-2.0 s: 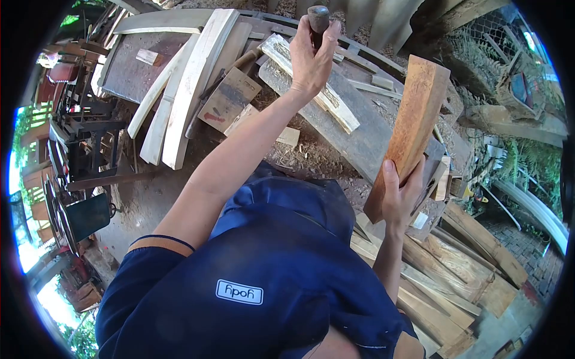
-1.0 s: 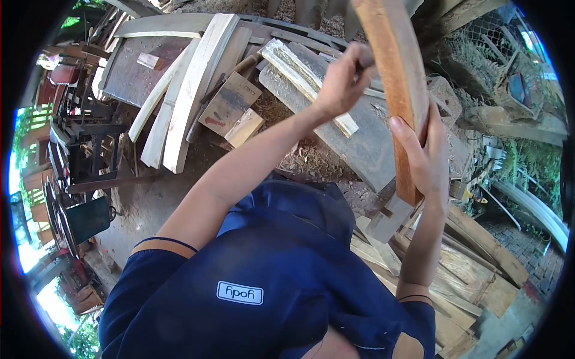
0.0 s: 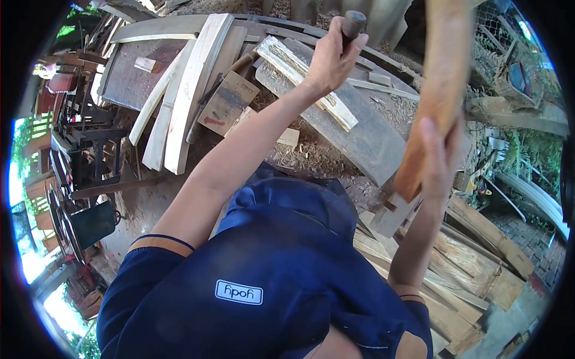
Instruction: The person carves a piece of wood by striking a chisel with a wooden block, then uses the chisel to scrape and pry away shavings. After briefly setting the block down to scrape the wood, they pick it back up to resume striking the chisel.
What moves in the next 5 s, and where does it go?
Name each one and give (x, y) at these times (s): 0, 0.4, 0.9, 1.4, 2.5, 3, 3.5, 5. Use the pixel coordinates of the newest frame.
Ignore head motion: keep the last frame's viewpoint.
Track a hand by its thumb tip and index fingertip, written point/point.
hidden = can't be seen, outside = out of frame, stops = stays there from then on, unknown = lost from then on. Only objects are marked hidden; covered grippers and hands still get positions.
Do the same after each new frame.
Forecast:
dark-handled chisel: (349, 34) (380, 59) (311, 28) (373, 64) (292, 30) (300, 34) (358, 64) (380, 97)
orange-brown wooden block: (438, 103) (447, 77) (412, 100) (417, 125) (418, 129) (413, 126) (398, 74) (415, 117)
left hand: (366, 38)/(348, 34) (389, 67)/(380, 52) (340, 20)/(333, 34) (387, 76)/(372, 75) (305, 15)/(303, 21) (317, 24)/(306, 27) (375, 68)/(363, 51) (389, 103)/(384, 93)
right hand: (429, 116)/(436, 100) (444, 78)/(449, 70) (404, 115)/(413, 101) (407, 139)/(417, 126) (411, 140)/(413, 130) (407, 134)/(411, 124) (397, 96)/(410, 76) (418, 156)/(426, 139)

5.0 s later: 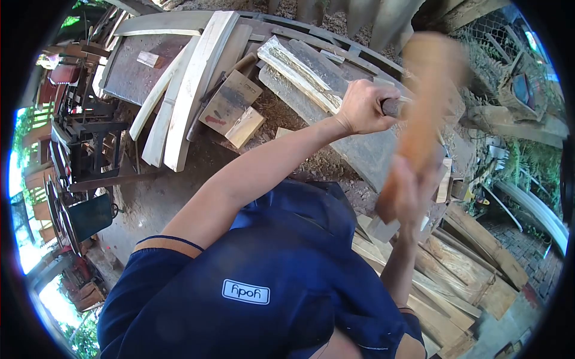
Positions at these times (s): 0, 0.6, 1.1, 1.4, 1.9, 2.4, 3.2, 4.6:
dark-handled chisel: (385, 107) (315, 37) (327, 48) (352, 66) (386, 121) (381, 117) (304, 32) (324, 59)
orange-brown wooden block: (419, 130) (417, 132) (415, 139) (436, 130) (437, 139) (472, 185) (410, 136) (408, 127)
left hand: (393, 113)/(388, 103) (344, 29)/(336, 46) (354, 43)/(343, 60) (380, 66)/(364, 77) (390, 129)/(390, 115) (391, 121)/(386, 113) (330, 25)/(325, 38) (351, 52)/(336, 67)
right hand: (419, 169)/(428, 152) (399, 154)/(414, 138) (397, 160)/(411, 144) (411, 158)/(426, 138) (424, 157)/(428, 144) (438, 192)/(459, 153) (388, 165)/(405, 150) (389, 155)/(408, 136)

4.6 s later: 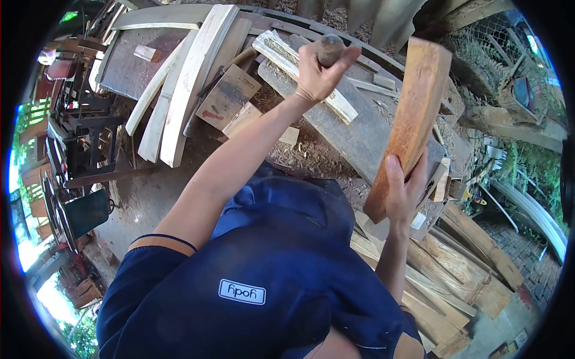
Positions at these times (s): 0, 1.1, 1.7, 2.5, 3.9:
dark-handled chisel: (327, 56) (277, 39) (272, 24) (344, 48) (297, 27)
orange-brown wooden block: (411, 127) (358, 145) (360, 146) (358, 146) (358, 153)
left hand: (356, 50)/(339, 64) (301, 23)/(298, 42) (281, 7)/(285, 19) (371, 47)/(356, 50) (324, 16)/(315, 37)
right hand: (392, 156)/(410, 137) (349, 160)/(370, 156) (353, 159)/(372, 156) (350, 159)/(369, 158) (348, 167)/(369, 166)

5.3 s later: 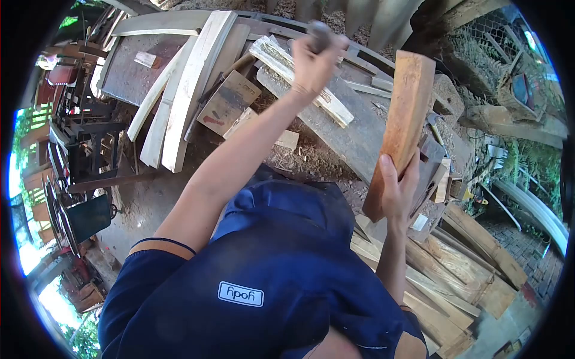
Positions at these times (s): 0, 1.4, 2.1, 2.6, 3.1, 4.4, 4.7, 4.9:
dark-handled chisel: (317, 42) (368, 93) (322, 52) (376, 99) (313, 52) (372, 61) (350, 43) (287, 34)
orange-brown wooden block: (402, 135) (407, 122) (401, 138) (410, 126) (396, 129) (457, 98) (418, 93) (406, 114)
left hand: (343, 41)/(337, 55) (377, 102)/(376, 91) (345, 45)/(335, 63) (386, 104)/(380, 94) (338, 42)/(333, 56) (375, 72)/(370, 56) (362, 52)/(349, 41) (299, 22)/(291, 25)
right hand: (386, 155)/(401, 141) (389, 149)/(408, 134) (386, 160)/(402, 151) (398, 161)/(417, 136) (384, 152)/(400, 138) (424, 106)/(436, 87) (408, 112)/(422, 97) (396, 130)/(408, 119)

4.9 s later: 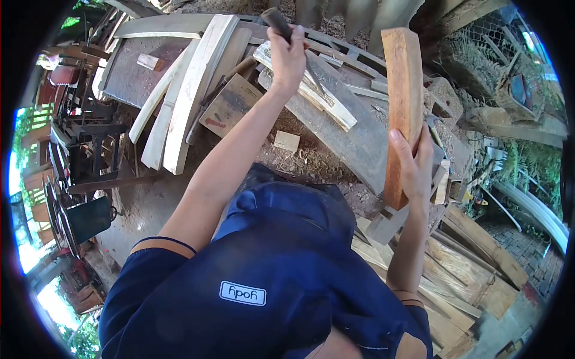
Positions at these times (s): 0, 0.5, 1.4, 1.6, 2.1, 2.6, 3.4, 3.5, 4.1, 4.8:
dark-handled chisel: (289, 38) (306, 34) (356, 60) (364, 74) (324, 35) (315, 33) (374, 70) (369, 69) (324, 37) (384, 109)
orange-brown wooden block: (405, 115) (400, 125) (458, 86) (401, 78) (406, 101) (402, 120) (425, 92) (404, 86) (399, 120) (448, 131)
left hand: (301, 25)/(293, 28) (323, 32)/(310, 32) (365, 63)/(354, 53) (367, 81)/(364, 64) (340, 35)/(328, 34) (330, 28)/(320, 31) (382, 79)/(374, 63) (381, 75)/(373, 61) (348, 25)/(329, 45) (388, 113)/(390, 101)
right hand: (396, 130)/(407, 120) (389, 137)/(402, 128) (445, 88)/(447, 60) (390, 102)/(414, 80) (394, 118)/(404, 100) (394, 134)/(404, 121) (414, 100)/(429, 81) (397, 107)/(415, 93) (388, 137)/(402, 125) (440, 148)/(440, 132)

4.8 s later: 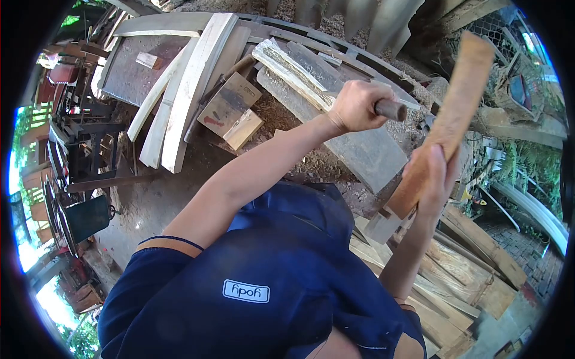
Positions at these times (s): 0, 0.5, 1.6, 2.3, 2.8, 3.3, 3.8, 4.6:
dark-handled chisel: (382, 108) (382, 110) (296, 41) (337, 81) (349, 112) (250, 62) (267, 43) (370, 112)
orange-brown wooden block: (447, 130) (455, 129) (399, 135) (411, 127) (436, 131) (354, 146) (355, 146) (399, 127)
left hand: (387, 111)/(389, 100) (381, 114)/(390, 102) (320, 29)/(310, 48) (368, 76)/(350, 87) (365, 109)/(361, 102) (257, 40)/(265, 58) (279, 19)/(283, 43) (377, 118)/(376, 107)
right hand: (438, 146)/(439, 131) (436, 147)/(439, 129) (383, 156)/(398, 141) (392, 153)/(408, 134) (382, 176)/(407, 154) (346, 158)/(366, 158) (348, 158)/(368, 157) (402, 166)/(420, 149)

